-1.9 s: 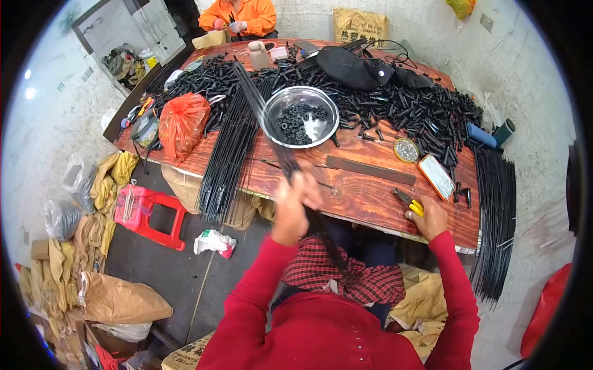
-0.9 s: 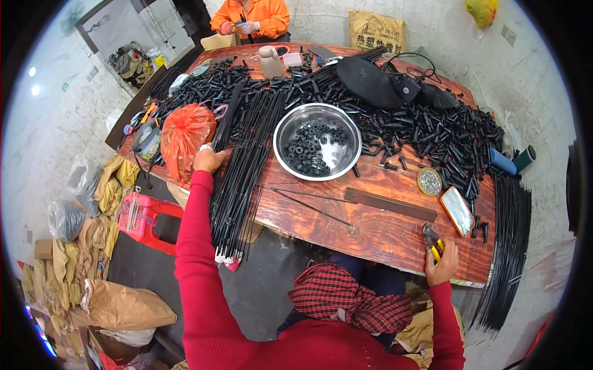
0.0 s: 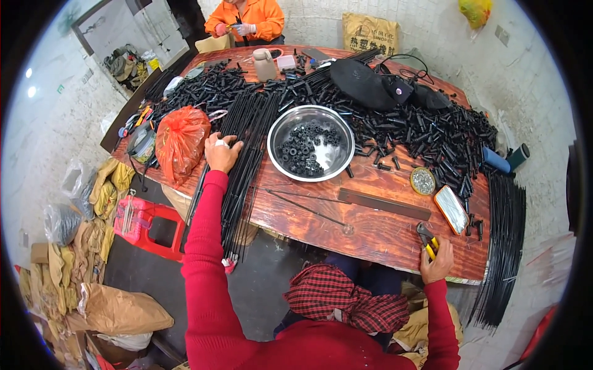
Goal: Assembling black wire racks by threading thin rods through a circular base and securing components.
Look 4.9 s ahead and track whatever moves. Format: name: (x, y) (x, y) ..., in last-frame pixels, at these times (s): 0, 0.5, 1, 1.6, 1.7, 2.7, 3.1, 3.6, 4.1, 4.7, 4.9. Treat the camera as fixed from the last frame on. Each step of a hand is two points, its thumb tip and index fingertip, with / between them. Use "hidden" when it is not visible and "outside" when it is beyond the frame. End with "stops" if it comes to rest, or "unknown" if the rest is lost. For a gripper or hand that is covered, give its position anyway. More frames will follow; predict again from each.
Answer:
bunch of hinged black ribs: hidden hidden hidden hidden hidden hidden hidden (519, 241) (527, 239) (541, 222) (525, 215)
left hand: (240, 144)/(233, 138) (238, 142)/(229, 138) (255, 138)/(248, 137) (254, 140)/(243, 137) (251, 140)/(242, 136) (346, 181)/(349, 172) (388, 222)/(387, 218) (378, 215)/(378, 212) (365, 216)/(365, 212) (376, 234)/(379, 231) (374, 250)/(376, 247)
right hand: (427, 249)/(437, 237) (428, 249)/(438, 236) (429, 251)/(439, 238) (427, 251)/(437, 239) (427, 250)/(436, 239) (490, 250)/(493, 249) (502, 254)/(505, 257) (518, 243)/(514, 246) (527, 237)/(528, 241) (551, 215)/(545, 205) (509, 230)/(503, 223)

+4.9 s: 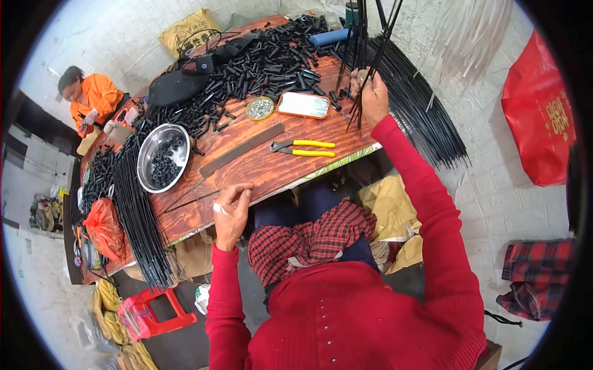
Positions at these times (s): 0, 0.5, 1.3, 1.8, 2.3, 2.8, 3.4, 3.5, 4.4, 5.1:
bunch of hinged black ribs: (367, 44) (275, 96) (308, 195) (295, 194) (288, 196) (297, 210) (303, 211) (303, 211) (304, 208) (302, 213)
left hand: (247, 191)/(249, 187) (319, 287)/(329, 274) (321, 228)/(326, 227) (320, 214)/(325, 208) (338, 238)/(328, 208) (304, 211)/(306, 200) (299, 209)/(301, 201) (299, 209)/(301, 202) (292, 209)/(299, 201) (296, 212)/(297, 207)
right hand: (363, 70)/(352, 70) (396, 142)/(386, 139) (331, 227)/(335, 224) (331, 227)/(329, 217) (342, 247)/(337, 232) (319, 223)/(315, 226) (319, 217)/(320, 218) (319, 215)/(321, 215) (313, 205)/(314, 206) (314, 218)/(313, 218)

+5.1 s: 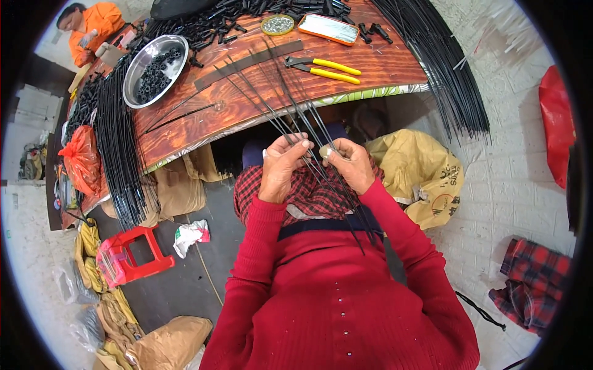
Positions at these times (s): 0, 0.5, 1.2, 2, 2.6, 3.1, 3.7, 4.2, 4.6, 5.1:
bunch of hinged black ribs: (310, 144) (310, 145) (310, 146) (310, 145) (307, 138) (300, 131) (313, 121) (305, 139) (309, 139) (315, 134)
left hand: (305, 140)/(305, 136) (301, 142)/(304, 132) (301, 142)/(307, 134) (308, 138)/(307, 140) (316, 143)/(311, 132) (322, 166)/(319, 147) (281, 182)/(271, 152) (310, 129)/(318, 111) (326, 153)/(335, 133) (315, 163)/(316, 172)
right hand: (324, 152)/(322, 153) (326, 157)/(326, 157) (326, 159)/(324, 159) (326, 159)/(325, 160) (328, 168)/(331, 164) (330, 195)/(321, 186) (356, 173)/(343, 188) (338, 167)/(325, 183) (330, 150)/(310, 164) (327, 147)/(313, 156)

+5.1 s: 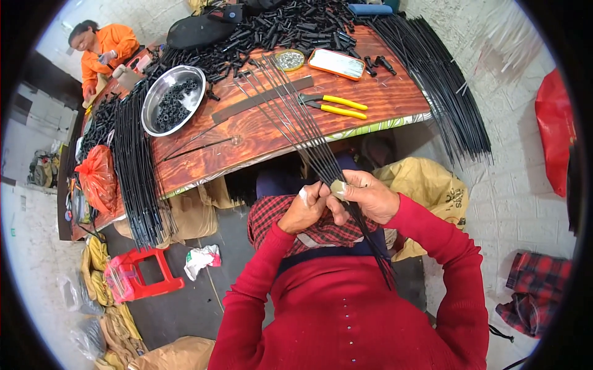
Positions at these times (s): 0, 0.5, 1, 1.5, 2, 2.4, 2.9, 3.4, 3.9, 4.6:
bunch of hinged black ribs: (327, 168) (312, 106) (263, 113) (266, 145) (275, 142) (271, 143) (278, 132) (274, 127) (275, 114) (276, 116)
left hand: (327, 194)/(327, 203) (280, 115)/(300, 97) (268, 97)/(273, 90) (258, 111)/(276, 100) (274, 157)/(292, 119) (293, 153)/(301, 122) (296, 154)/(301, 124) (294, 153)/(291, 109) (273, 125)/(281, 106) (280, 126)/(283, 112)
right hand: (339, 182)/(325, 190) (327, 133)/(309, 145) (289, 144)/(279, 151) (299, 188)/(300, 190) (301, 183)/(298, 185) (295, 177)/(294, 172) (312, 159)/(309, 150) (278, 152)/(276, 134) (278, 147)/(280, 128) (277, 153)/(281, 133)

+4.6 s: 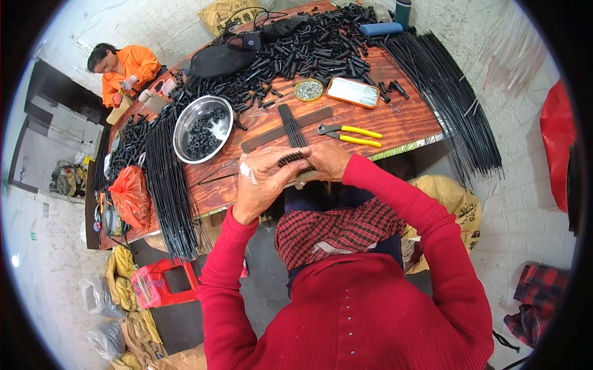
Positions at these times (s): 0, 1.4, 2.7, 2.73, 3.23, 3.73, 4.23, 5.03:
bunch of hinged black ribs: (298, 151) (292, 140) (294, 147) stops
thin silver wire: hidden hidden (310, 136) (310, 135) (305, 139) (305, 140) (298, 146) hidden
left hand: (302, 166)/(305, 152) (292, 152)/(293, 142) (300, 150)/(301, 141) (301, 151)/(301, 141) (304, 153)/(303, 145) (307, 155)/(307, 146) (311, 156)/(309, 148) (314, 157)/(312, 148)
right hand: (301, 181)/(304, 163) (354, 93)/(351, 90) (317, 135)/(305, 130) (316, 136)/(305, 131) (314, 142)/(305, 133) (318, 146)/(307, 138) (315, 147)/(307, 136) (306, 152)/(302, 140)

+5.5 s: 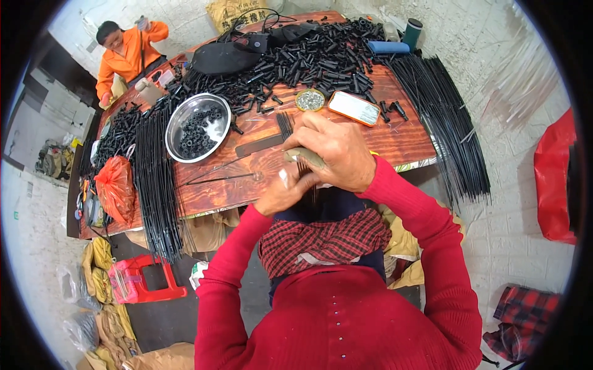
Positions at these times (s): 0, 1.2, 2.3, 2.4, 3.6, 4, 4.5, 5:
bunch of hinged black ribs: (297, 162) (283, 145) (283, 167) stops
thin silver wire: hidden hidden (262, 196) (260, 197) (266, 202) (263, 196) (283, 210) (282, 213)
thin silver wire: hidden hidden hidden hidden (344, 91) (290, 102) (277, 117) (276, 118)
left hand: (316, 175)/(314, 166) (313, 190)/(308, 160) (303, 198)/(297, 156) (302, 198)/(295, 155) (303, 198)/(292, 154) (301, 198)/(291, 155) (305, 195)/(293, 155) (305, 195)/(293, 156)
right hand: (297, 158)/(294, 146) (285, 179)/(274, 163) (357, 112)/(355, 108) (355, 111)/(354, 107) (358, 91)/(356, 89) (308, 98)/(306, 97) (284, 114)/(284, 111) (284, 115)/(284, 112)

